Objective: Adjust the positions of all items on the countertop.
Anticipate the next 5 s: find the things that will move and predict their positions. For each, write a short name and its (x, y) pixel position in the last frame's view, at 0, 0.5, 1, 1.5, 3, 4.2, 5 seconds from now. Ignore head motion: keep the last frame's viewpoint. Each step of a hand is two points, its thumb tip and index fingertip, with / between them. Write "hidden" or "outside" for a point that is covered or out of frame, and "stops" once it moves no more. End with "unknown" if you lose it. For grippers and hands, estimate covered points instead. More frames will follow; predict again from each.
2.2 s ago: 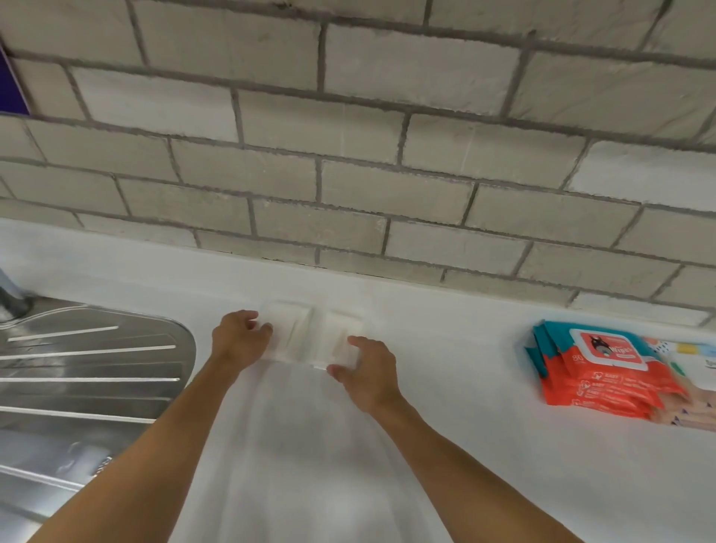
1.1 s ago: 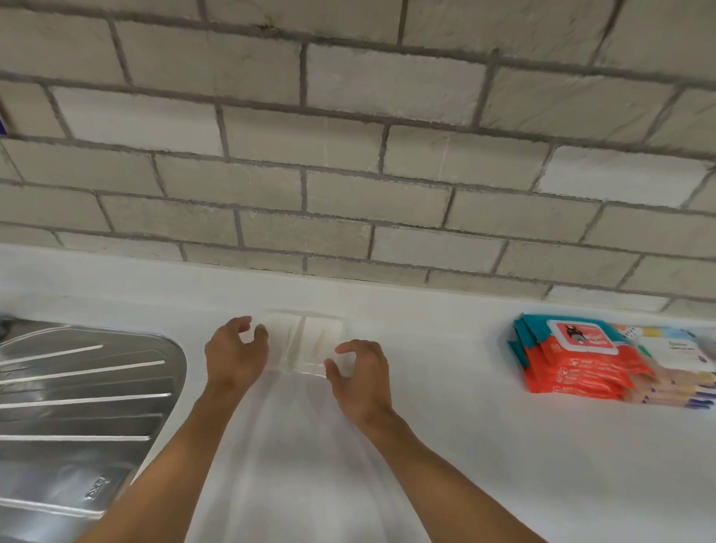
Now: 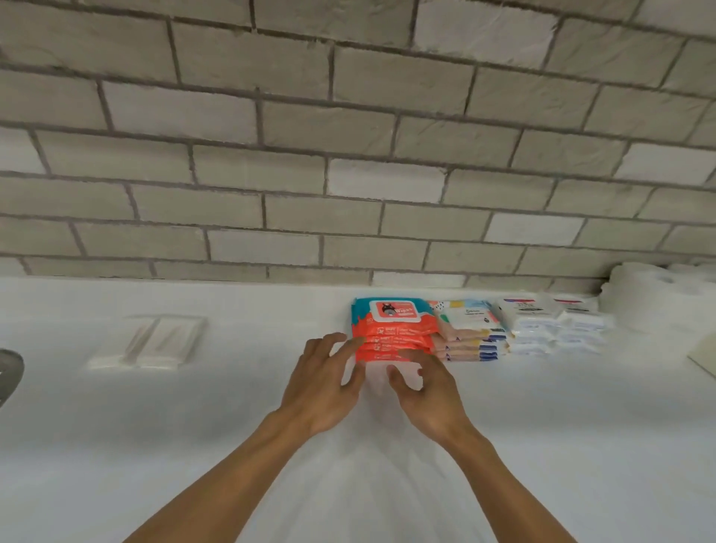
stack of red and teal wipe packs: (394, 327) (397, 327) (396, 326) (386, 326) (312, 325) (264, 324) (268, 324)
left hand: (364, 357)/(361, 326) (386, 321)/(363, 310) (391, 313)/(370, 310) (375, 313)/(356, 311) (290, 313)/(275, 307) (225, 322)/(228, 313) (225, 319)/(233, 315)
right hand: (390, 362)/(399, 343) (416, 345)/(425, 334) (407, 346)/(420, 323) (411, 326)/(403, 326) (328, 317)/(332, 326) (269, 316)/(284, 327) (280, 319)/(291, 314)

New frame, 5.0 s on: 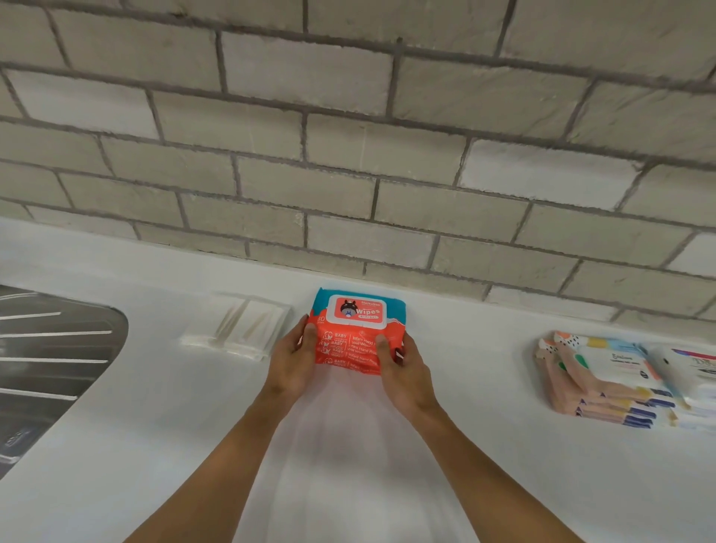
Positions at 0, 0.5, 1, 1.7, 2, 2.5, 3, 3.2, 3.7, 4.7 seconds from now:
stack of pastel patterned wipe packs: (604, 377) (604, 377) (604, 377) (604, 377) (604, 377) (603, 378) (595, 376) (586, 374) (580, 374) (549, 365)
left hand: (316, 320)/(324, 314) (295, 352)/(293, 336) (440, 418)/(446, 396) (634, 469)/(591, 412) (630, 435)/(586, 389) (613, 379)/(545, 362) (593, 371)/(542, 361) (580, 368)/(533, 359) (582, 373)/(528, 344) (530, 368)/(520, 361)
right hand: (377, 331)/(386, 323) (410, 395)/(408, 379) (574, 483)/(556, 464) outside (707, 457)/(700, 428) (664, 444)/(679, 408) (651, 430)/(673, 404) (643, 426)/(661, 402) (640, 406)/(654, 383) (585, 380)/(589, 357)

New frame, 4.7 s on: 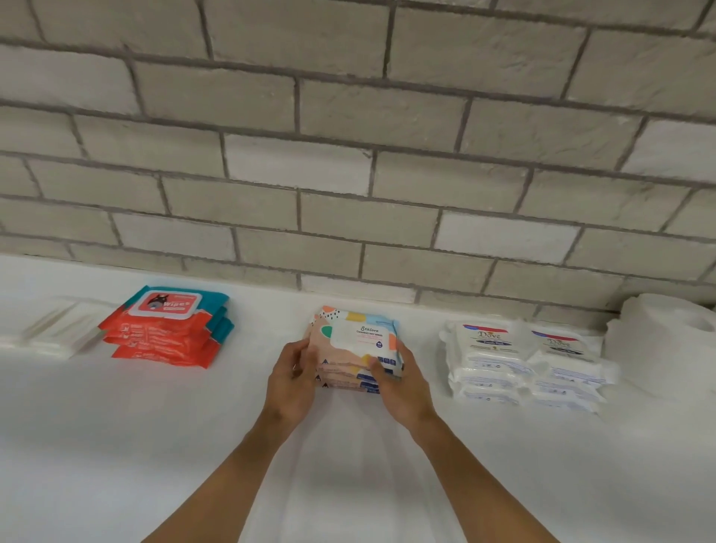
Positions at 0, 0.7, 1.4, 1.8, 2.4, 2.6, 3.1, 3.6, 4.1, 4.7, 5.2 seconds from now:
stack of pastel patterned wipe packs: (355, 347) (307, 341) (284, 337) (283, 338) stops
left hand: (313, 347)/(315, 342) (254, 337)/(264, 325) (229, 334)/(244, 326) (233, 337)/(240, 322) (224, 385)/(225, 366) (277, 398)/(275, 373) (438, 426)/(427, 389) (495, 372)/(461, 350) (489, 352)/(477, 339) (483, 347)/(471, 332) (474, 347)/(462, 333)
right hand: (370, 355)/(391, 337) (318, 353)/(341, 332) (291, 350)/(319, 327) (289, 356)/(324, 332) (328, 397)/(352, 375) (410, 431)/(423, 413) (543, 455)/(543, 434) (542, 392)/(541, 382) (535, 392)/(537, 382) (531, 386)/(535, 381) (504, 393)/(523, 375)

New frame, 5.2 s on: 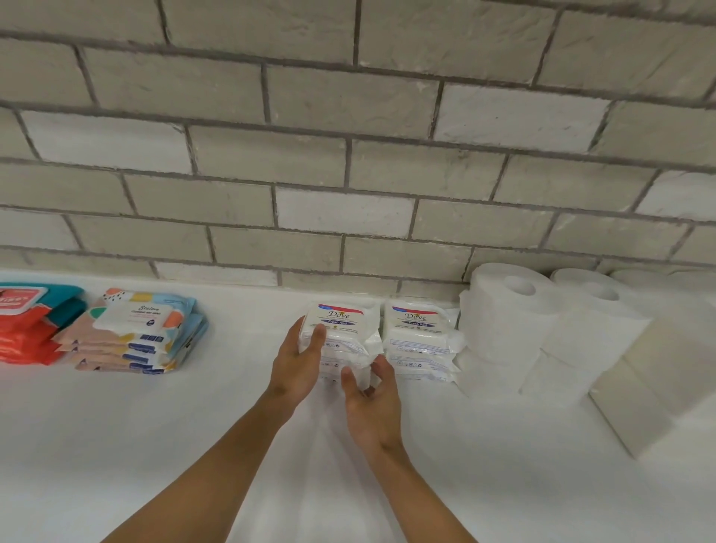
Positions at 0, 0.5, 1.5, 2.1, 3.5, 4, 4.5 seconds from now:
stack of white Dove wipe packs: (341, 337) (329, 335) (281, 331) (255, 328) (249, 330) stops
left hand: (319, 324)/(318, 312) (306, 323)/(302, 314) (243, 321)/(252, 312) (206, 324)/(218, 309) (267, 385)/(281, 387) (375, 352)/(368, 332) (404, 329)/(385, 306)
right hand: (342, 367)/(360, 348) (331, 356)/(348, 332) (299, 322)/(295, 324) (273, 325)/(271, 327) (398, 410)/(396, 405) (437, 377)/(453, 365) (428, 359)/(436, 339)

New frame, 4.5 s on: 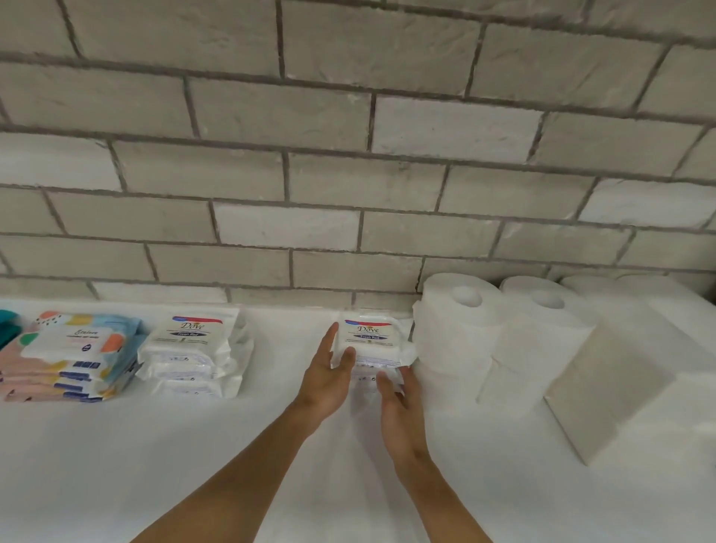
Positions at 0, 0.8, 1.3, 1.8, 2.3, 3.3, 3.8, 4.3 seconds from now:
stack of white Dove wipe packs: (371, 347) (336, 346) (308, 346) (306, 347) (285, 347) (277, 350) stops
left hand: (354, 344)/(337, 320) (313, 349)/(302, 326) (283, 355)/(280, 326) (167, 322)/(148, 306) (177, 327)/(179, 334) (144, 348)/(136, 335) (285, 416)/(282, 383) (417, 375)/(392, 343)
right hand: (380, 375)/(389, 353) (347, 353)/(348, 345) (318, 350)/(322, 349) (304, 352)/(343, 325) (282, 350)/(307, 328) (329, 412)/(331, 397) (428, 477)/(419, 458) (480, 392)/(493, 369)

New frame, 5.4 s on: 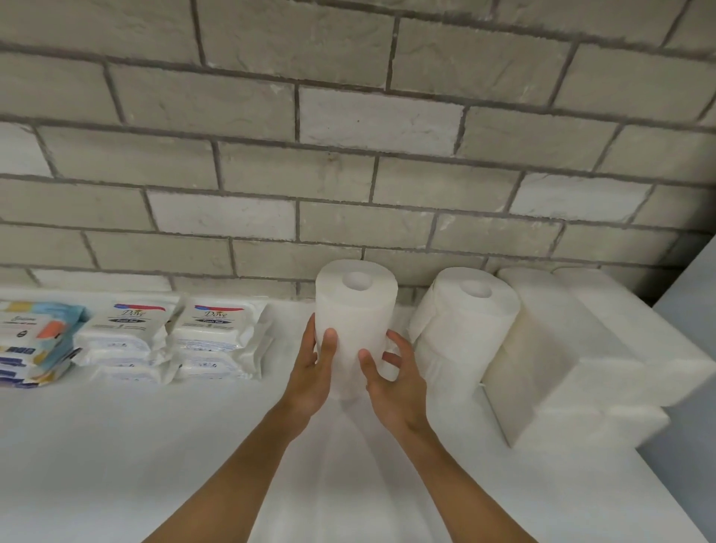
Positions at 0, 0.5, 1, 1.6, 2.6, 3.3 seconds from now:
stack of two toilet paper rolls: (354, 325) (327, 324) stops
stack of two toilet paper rolls: (463, 330) (463, 330) (463, 330) (468, 326) (418, 324) (410, 328)
left hand: (332, 328)/(329, 309) (302, 328)/(303, 311) (335, 383)/(340, 384) (457, 305)/(426, 288) (405, 329)/(383, 306) (372, 352)/(365, 337)
right hand: (363, 347)/(388, 327) (336, 348)/(362, 326) (430, 375)/(442, 359) (470, 343)/(508, 327) (414, 343)/(450, 327) (409, 357)/(438, 341)

